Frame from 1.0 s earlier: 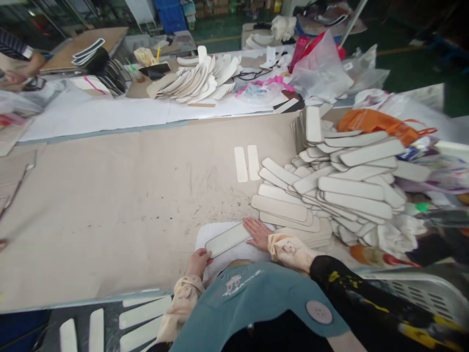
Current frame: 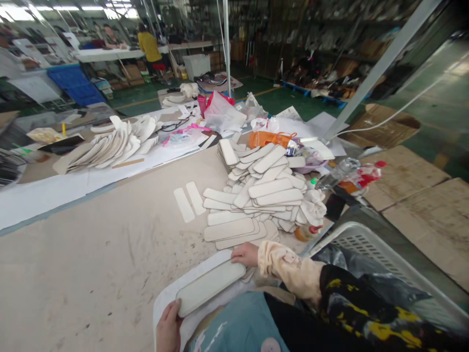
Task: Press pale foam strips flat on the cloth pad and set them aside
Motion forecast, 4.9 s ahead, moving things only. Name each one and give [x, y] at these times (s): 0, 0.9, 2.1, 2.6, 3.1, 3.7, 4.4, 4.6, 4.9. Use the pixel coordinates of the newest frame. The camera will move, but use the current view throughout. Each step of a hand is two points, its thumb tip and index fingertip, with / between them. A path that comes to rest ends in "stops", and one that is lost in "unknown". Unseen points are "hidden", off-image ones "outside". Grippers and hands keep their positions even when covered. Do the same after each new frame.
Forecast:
pale foam strip on dark-edged backing: [211, 286] [286, 178] stops
beige dark-edged backing strip: [229, 230] [227, 227] [197, 290] stops
thin pale foam strip: [196, 198] [196, 198] [196, 198] [192, 193] [199, 254] [202, 285] [204, 285] stops
right hand: [232, 261]/[230, 262] [247, 232]/[241, 218] unknown

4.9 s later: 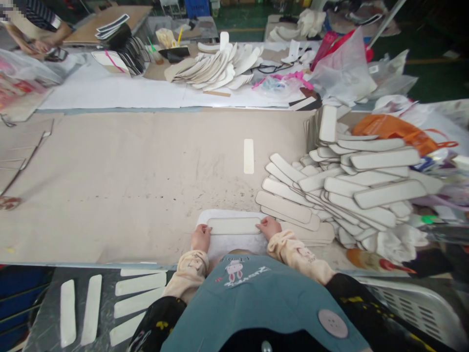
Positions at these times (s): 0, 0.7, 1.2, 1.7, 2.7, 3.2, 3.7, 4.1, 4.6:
right hand: [258, 225]/[262, 225] [258, 225]/[261, 222] [257, 225]/[261, 221] [258, 225]/[261, 222] [258, 225]/[260, 221] [258, 225]/[260, 221] [259, 225]/[260, 220] [258, 225]/[262, 220] [227, 247]/[224, 227]

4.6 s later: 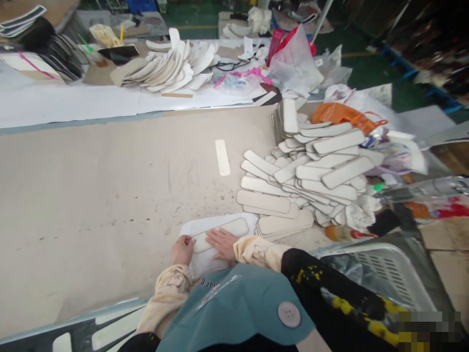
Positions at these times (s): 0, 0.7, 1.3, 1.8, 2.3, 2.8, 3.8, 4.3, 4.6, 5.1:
beige dark-edged backing strip: [220, 235] [220, 235] [220, 235] [219, 234] [279, 157] [346, 172] stops
thin pale foam strip: [220, 235] [222, 234] [222, 234] [219, 234] [279, 156] [346, 172] stops
beige dark-edged backing strip: [263, 201] [263, 201] [263, 201] [263, 201] [263, 201] [263, 201] [212, 235] stops
thin pale foam strip: [223, 157] [223, 157] [223, 157] [223, 157] [223, 157] [223, 157] [223, 157] [223, 157] [219, 170] [205, 212]
left hand: [193, 240]/[191, 241] [211, 247]/[209, 236] [212, 259]/[203, 243] [211, 254]/[203, 242] [197, 256]/[195, 244] [205, 258]/[205, 250] [190, 264]/[187, 256] [191, 265]/[190, 257] [192, 259]/[193, 253] [179, 239]/[182, 235]
right hand: [215, 258]/[208, 238] [236, 241]/[234, 222] [236, 241]/[234, 223] [238, 227]/[238, 217] [325, 162]/[311, 164] [282, 215]/[280, 202] [229, 219]/[227, 218] unknown

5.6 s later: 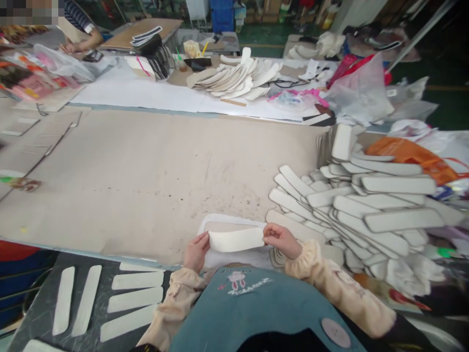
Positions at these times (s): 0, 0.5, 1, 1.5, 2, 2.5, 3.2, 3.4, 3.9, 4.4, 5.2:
thin pale foam strip: [236, 240] [232, 237] [231, 232] [233, 232] [232, 231] [231, 231] [232, 231] [232, 231] [231, 231] [233, 231] [241, 231]
left hand: [208, 236]/[208, 233] [205, 233]/[203, 232] [206, 227]/[204, 227] [207, 226]/[204, 226] [207, 231]/[205, 224] [208, 229]/[206, 225] [207, 231]/[205, 229] [209, 230]/[206, 230] [208, 229]/[206, 229] [209, 230]/[207, 233] [231, 232]/[230, 235]

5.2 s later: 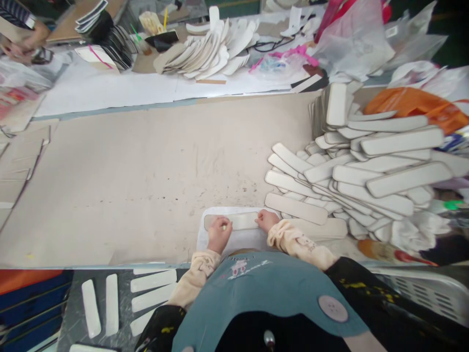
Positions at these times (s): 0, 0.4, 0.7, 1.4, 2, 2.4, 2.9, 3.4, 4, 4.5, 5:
thin pale foam strip: [240, 221] [233, 223] stops
left hand: [229, 224]/[229, 228] [206, 224]/[207, 227] [206, 225]/[207, 229] [207, 225]/[208, 229] [207, 224]/[207, 229] [207, 224]/[203, 225] [207, 224]/[203, 228] [208, 224]/[203, 228] [208, 223]/[203, 228] [203, 222]/[201, 226] [242, 236]/[240, 220]
right hand: [259, 220]/[259, 220] [258, 220]/[260, 219] [258, 221]/[259, 219] [258, 220]/[259, 219] [258, 220]/[259, 218] [258, 220]/[260, 218] [259, 220]/[260, 215] [258, 219]/[262, 215] [228, 241]/[221, 227] [254, 227]/[253, 218] [254, 229]/[254, 224]

